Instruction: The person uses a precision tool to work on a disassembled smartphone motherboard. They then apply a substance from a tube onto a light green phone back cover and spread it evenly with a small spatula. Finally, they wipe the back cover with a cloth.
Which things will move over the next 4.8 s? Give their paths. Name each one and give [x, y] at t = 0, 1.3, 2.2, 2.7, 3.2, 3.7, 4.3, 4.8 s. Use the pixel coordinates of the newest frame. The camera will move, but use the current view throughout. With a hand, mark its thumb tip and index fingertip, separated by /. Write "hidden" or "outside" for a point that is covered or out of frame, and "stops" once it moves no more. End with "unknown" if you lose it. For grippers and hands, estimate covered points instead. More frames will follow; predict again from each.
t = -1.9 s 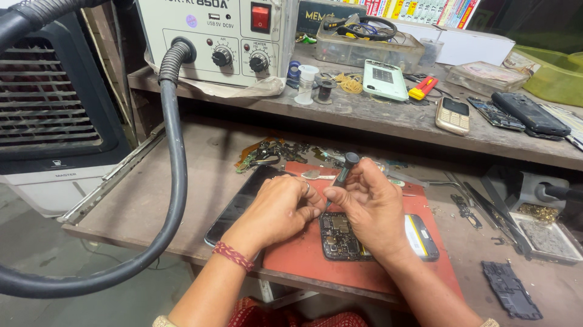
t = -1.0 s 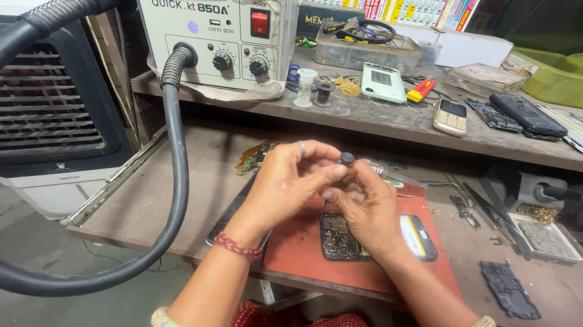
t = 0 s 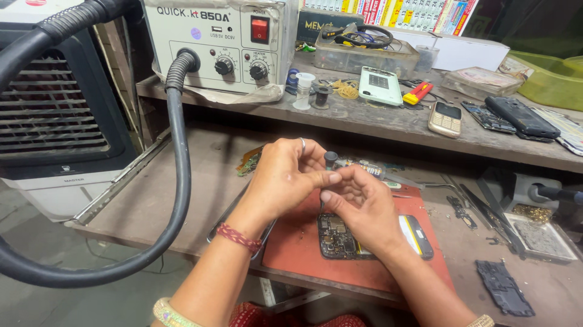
black and blue precision screwdriver: [326, 180] [323, 177] [327, 177] [331, 179] [336, 183] [334, 182] [346, 173] [365, 166]
left hand: [334, 176]/[326, 165] [324, 184]/[329, 170] [330, 186]/[324, 179] [332, 185]/[333, 178] [336, 189]/[332, 174] [336, 191]/[338, 168] [319, 182]/[332, 158] [316, 210]/[325, 190]
right hand: [325, 196]/[329, 183] [324, 200]/[335, 183] [323, 202]/[335, 183] [322, 205]/[337, 180] [320, 203]/[336, 173] [321, 201]/[337, 171] [331, 190]/[349, 166] [354, 175]/[368, 158]

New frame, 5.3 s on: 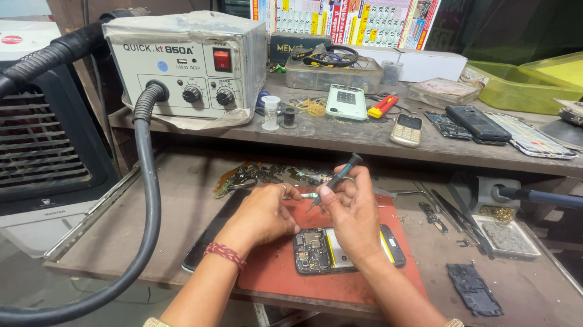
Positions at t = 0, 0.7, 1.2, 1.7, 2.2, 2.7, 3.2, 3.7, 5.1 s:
black and blue precision screwdriver: [333, 181] [355, 159] [346, 123] [332, 67] [340, 29] hidden hidden hidden [319, 198]
light green phone back cover: [346, 101] [346, 101] [346, 101] [346, 101] [348, 87] [346, 87] [354, 46] [340, 83] [351, 227]
left hand: [293, 230]/[297, 201] [291, 189]/[298, 167] [355, 110]/[348, 95] [340, 20]/[346, 15] [346, 44]/[358, 37] [335, 61]/[354, 45] [340, 74]/[317, 39] [300, 81]/[297, 72] [304, 207]/[323, 197]
right hand: [323, 190]/[336, 171] [343, 165]/[354, 149] [351, 151]/[339, 126] [426, 79]/[400, 93] [380, 96]/[377, 88] [364, 105]/[364, 101] [416, 20]/[417, 18] [401, 56]/[411, 28] [396, 271]/[365, 209]

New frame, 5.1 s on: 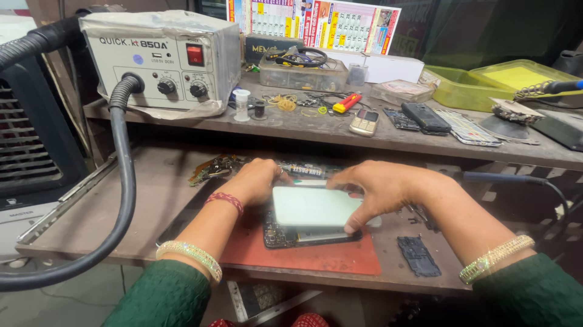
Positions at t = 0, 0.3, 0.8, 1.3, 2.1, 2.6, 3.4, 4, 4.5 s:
black and blue precision screwdriver: [288, 180] [281, 199] stops
light green phone back cover: [319, 207] [318, 217] [311, 219] [275, 188] [288, 161] [303, 192] [312, 222] stops
left hand: [276, 190]/[294, 181] [274, 189]/[283, 180] [280, 211]/[287, 201] [265, 179]/[267, 178] [287, 197]/[304, 168] [249, 203]/[256, 194] [280, 210]/[283, 192] [275, 237]/[277, 206] [275, 244]/[280, 206]
right hand: [350, 236]/[327, 187] [347, 243]/[322, 197] [341, 239]/[312, 197] [316, 179]/[322, 150] [302, 197]/[294, 137] [324, 225]/[292, 166] [336, 247]/[298, 205] [335, 249]/[291, 206] [337, 250]/[293, 208]

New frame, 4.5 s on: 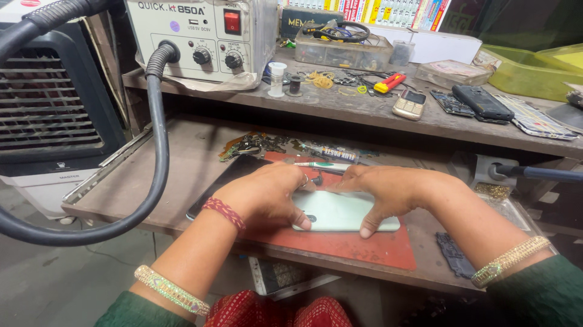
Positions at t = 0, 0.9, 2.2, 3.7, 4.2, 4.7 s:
light green phone back cover: [343, 211] [344, 212] [344, 211] [349, 184] [360, 184] [353, 214]
disassembled smartphone body: hidden hidden hidden [362, 190] [378, 193] [370, 211]
left hand: [302, 229]/[308, 190] [304, 233]/[313, 190] [308, 235]/[315, 191] [345, 199]/[330, 189] [372, 202]/[360, 160] [349, 245]/[351, 175]
right hand: [368, 241]/[322, 192] [371, 240]/[325, 191] [371, 241]/[334, 190] [376, 189]/[369, 182] [389, 187]/[374, 176] [375, 228]/[370, 170]

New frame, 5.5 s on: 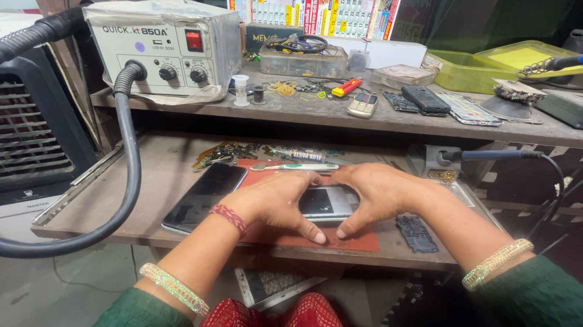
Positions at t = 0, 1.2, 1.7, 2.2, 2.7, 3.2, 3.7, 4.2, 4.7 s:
black and blue precision screwdriver: hidden hidden hidden hidden hidden hidden hidden [272, 184] [284, 164]
light green phone back cover: [323, 218] [313, 218] [311, 214] [315, 206] [304, 195] [309, 198] [312, 207] [320, 218] [315, 218]
disassembled smartphone body: [322, 202] [312, 198] [310, 196] [315, 189] [304, 177] [309, 178] [311, 188] [320, 201] [315, 201]
left hand: [316, 245]/[321, 183] [282, 175]/[281, 183] [278, 176]/[287, 180] [269, 169]/[279, 166] [267, 167]/[270, 156] [272, 185]/[276, 156] [273, 198]/[285, 164] [260, 187]/[264, 176] [276, 172]/[280, 166]
right hand: [346, 236]/[329, 185] [340, 233]/[324, 170] [340, 231]/[322, 169] [346, 224]/[328, 167] [332, 211]/[324, 149] [336, 216]/[327, 155] [344, 225]/[326, 166] [349, 232]/[339, 187] [337, 234]/[328, 182]

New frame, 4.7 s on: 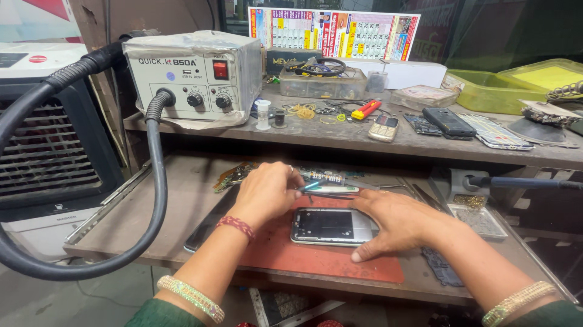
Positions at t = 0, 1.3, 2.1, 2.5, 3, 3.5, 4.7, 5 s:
black and blue precision screwdriver: [304, 187] [370, 208] hidden hidden [376, 211] hidden [393, 218] [393, 218]
disassembled smartphone body: [335, 225] [338, 228] [340, 229] [342, 229] [337, 226] [342, 228] stops
left hand: [296, 194]/[301, 189] [328, 225]/[335, 204] [325, 245]/[333, 208] [326, 245]/[336, 210] [338, 241]/[346, 204] [346, 248]/[356, 210] [361, 247]/[368, 213] [358, 248]/[364, 213]
right hand: [359, 261]/[349, 206] [389, 215]/[385, 206] [360, 249]/[345, 208] [360, 249]/[338, 206] [382, 250]/[356, 206] [386, 251]/[359, 211] [393, 249]/[375, 213] [391, 249]/[371, 213]

